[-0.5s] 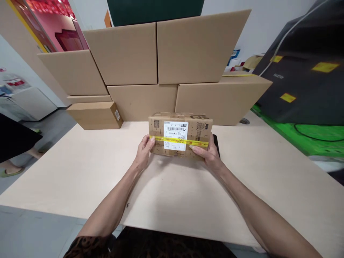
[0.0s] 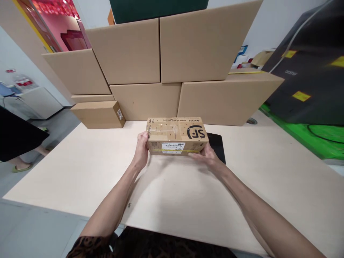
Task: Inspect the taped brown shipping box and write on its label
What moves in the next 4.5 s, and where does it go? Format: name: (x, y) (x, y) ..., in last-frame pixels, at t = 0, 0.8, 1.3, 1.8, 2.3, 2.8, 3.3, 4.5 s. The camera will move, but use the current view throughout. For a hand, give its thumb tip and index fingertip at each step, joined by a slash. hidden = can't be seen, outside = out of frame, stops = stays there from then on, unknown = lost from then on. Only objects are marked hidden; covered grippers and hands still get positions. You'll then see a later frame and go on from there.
brown shipping box with yellow tape and white label: (176, 136) (179, 134) (180, 134) (179, 136) (186, 138) (188, 133) (188, 137) (184, 147)
left hand: (145, 132)/(151, 130) (153, 138)/(153, 132) (161, 144)/(156, 129) (145, 134)/(154, 133) (151, 138)/(152, 127) (147, 136)/(157, 132) (155, 137)/(166, 138) unknown
right hand: (192, 152)/(193, 130) (200, 142)/(203, 129) (201, 141)/(203, 125) (207, 139)/(204, 130) (218, 135)/(210, 132) (208, 154)/(216, 129) (214, 166)/(213, 145) (218, 146)/(216, 129)

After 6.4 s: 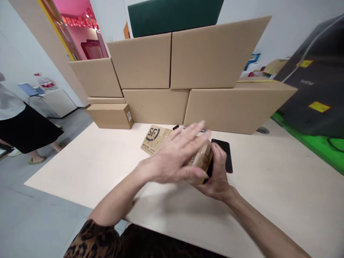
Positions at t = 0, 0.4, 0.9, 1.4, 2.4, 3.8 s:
brown shipping box with yellow tape and white label: (177, 150) (183, 148) (197, 144) (192, 135) (194, 144) (172, 139)
left hand: (212, 174)/(214, 136) (163, 126)/(166, 118) (167, 143)/(166, 122) (174, 146)/(162, 124) (176, 149)/(166, 117) (155, 129)/(157, 130)
right hand: (186, 175)/(212, 145) (187, 169)/(217, 140) (210, 149)/(214, 140) (227, 139)/(211, 133) (220, 138)/(214, 137) (198, 136)/(197, 132)

